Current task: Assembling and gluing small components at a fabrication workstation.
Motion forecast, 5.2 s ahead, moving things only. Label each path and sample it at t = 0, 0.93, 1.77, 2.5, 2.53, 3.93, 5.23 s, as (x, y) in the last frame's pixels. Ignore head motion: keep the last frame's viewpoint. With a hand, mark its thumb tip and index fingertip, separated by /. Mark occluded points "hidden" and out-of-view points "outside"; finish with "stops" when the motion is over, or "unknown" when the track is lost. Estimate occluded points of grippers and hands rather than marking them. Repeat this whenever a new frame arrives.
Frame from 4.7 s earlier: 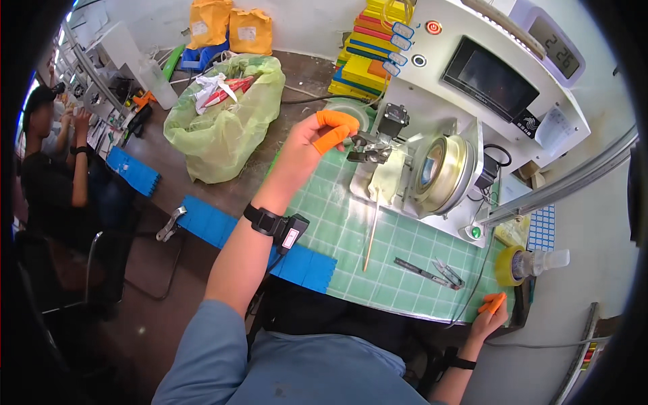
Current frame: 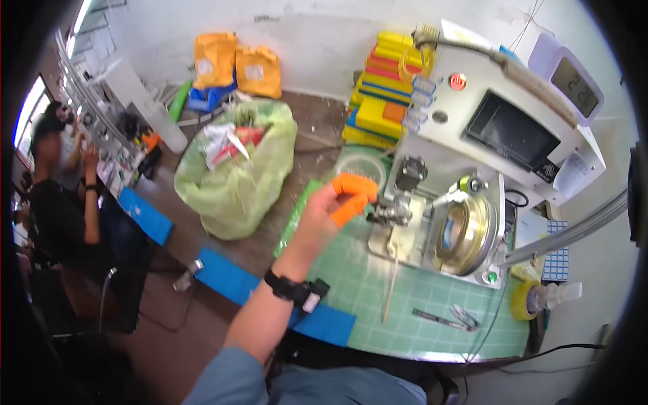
small metal thread snips: (465, 316) (465, 316) hidden (451, 351) (436, 352) (412, 245) (448, 318)
left hand: (362, 191)/(370, 183) (350, 204)/(358, 197) (390, 221)/(395, 208) (405, 220)/(402, 213) (407, 219)/(404, 213) (403, 234)/(401, 224) (286, 247)/(287, 228)

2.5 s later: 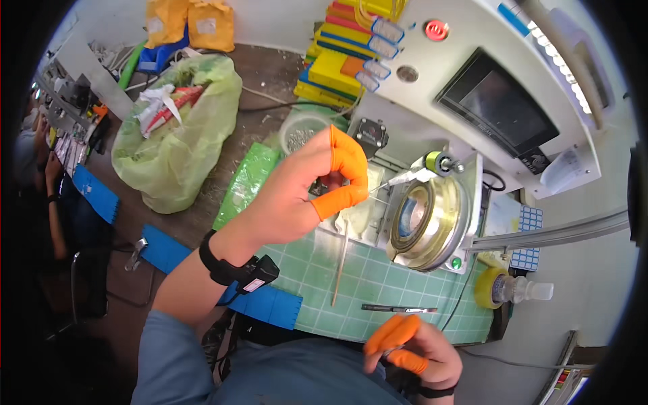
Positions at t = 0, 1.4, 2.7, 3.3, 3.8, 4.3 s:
small metal thread snips: (390, 352) (367, 229) (409, 302) stops
thin line with small metal hook: (377, 187) (377, 203) hidden hidden hidden hidden
left hand: (363, 195)/(360, 188) (357, 213)/(355, 201) (230, 219)/(231, 197) (320, 220)/(348, 174) (317, 200)/(349, 163) (319, 204)/(339, 194)
right hand: (396, 349)/(389, 337) (387, 228)/(353, 249) (409, 307)/(412, 295) (352, 248)/(362, 212) (366, 204)/(365, 195) (330, 204)/(334, 192)

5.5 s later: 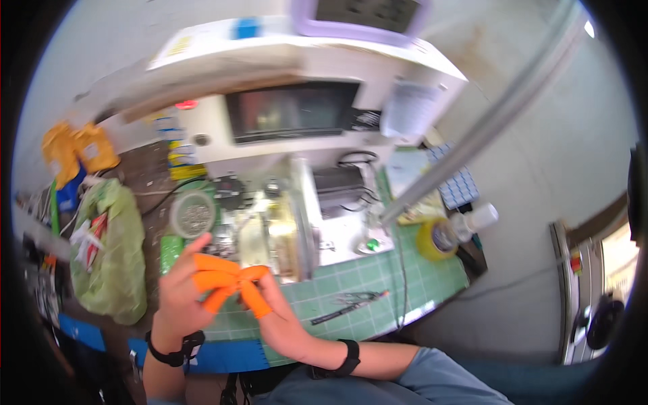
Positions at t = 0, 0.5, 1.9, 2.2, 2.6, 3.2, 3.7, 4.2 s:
white needle-tip glue bottle: (480, 218) (481, 214) (291, 236) (285, 239) (328, 287) (509, 204) (463, 235) (463, 235)
slim black craft knife: (346, 309) (346, 309) (346, 309) (346, 309) (346, 309) (346, 309) (346, 309) (350, 323)
left hand: (235, 287)/(232, 284) (225, 276)/(217, 272) (246, 277)/(240, 269) (246, 277)/(238, 269) (248, 274)/(239, 265) (222, 269)/(214, 263) (226, 270)/(220, 265) (243, 272)/(235, 269)
right hand: (246, 285)/(237, 281) (487, 219)/(492, 209) (298, 254)/(318, 190) (286, 252)/(307, 192) (352, 294)/(354, 238) (509, 201)/(508, 194) (371, 316)/(369, 308) (369, 313)/(362, 311)

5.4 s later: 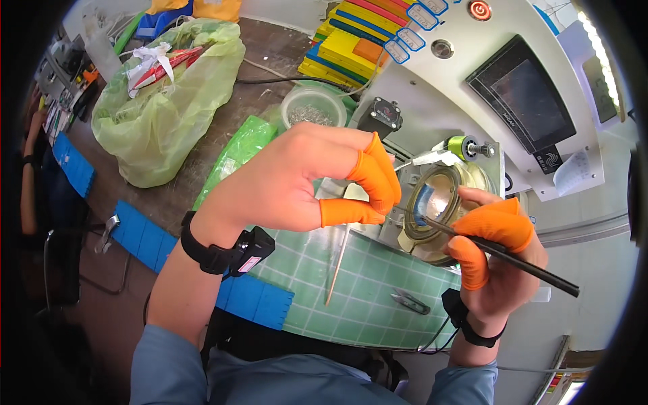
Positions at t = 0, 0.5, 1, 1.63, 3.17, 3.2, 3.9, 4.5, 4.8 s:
slim black craft knife: (503, 255) (489, 259) (476, 263) (510, 342) (398, 311) stops
thin line with small metal hook: (399, 210) (393, 215) (388, 215) (393, 219) hidden hidden hidden outside outside
right hand: (428, 246)/(459, 226) (407, 252)/(443, 224) (401, 254)/(434, 228) (448, 335)/(473, 317) (432, 320)/(439, 300) (425, 323)/(432, 302) (411, 358)/(421, 345) outside/(393, 403) outside/(389, 402)

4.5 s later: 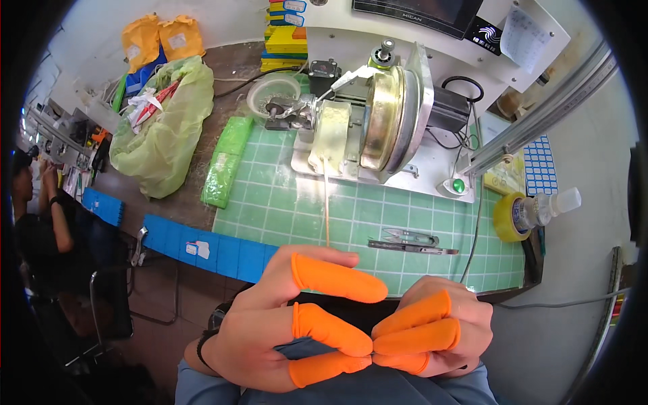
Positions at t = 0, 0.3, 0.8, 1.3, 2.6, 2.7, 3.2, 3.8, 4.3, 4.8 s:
thin line with small metal hook: (373, 354) (374, 357) (368, 349) (367, 354) (199, 326) (191, 327) hidden hidden hidden hidden
left hand: (359, 363)/(359, 346) (356, 356)/(358, 345) (339, 359)/(338, 333) (354, 351)/(357, 335) (205, 334)/(191, 322) (186, 328)/(173, 316) (90, 356)/(85, 352) (145, 274)/(137, 267) (153, 256)/(146, 247) (154, 258)/(148, 252)
right hand: (373, 353)/(379, 341) (367, 373)/(379, 342) (492, 392)/(465, 376) (355, 353)/(378, 338) (205, 332)/(190, 323) (206, 340)/(190, 323) (259, 303)/(238, 275) (280, 291)/(246, 255) (285, 291)/(246, 260) (283, 291)/(245, 261)

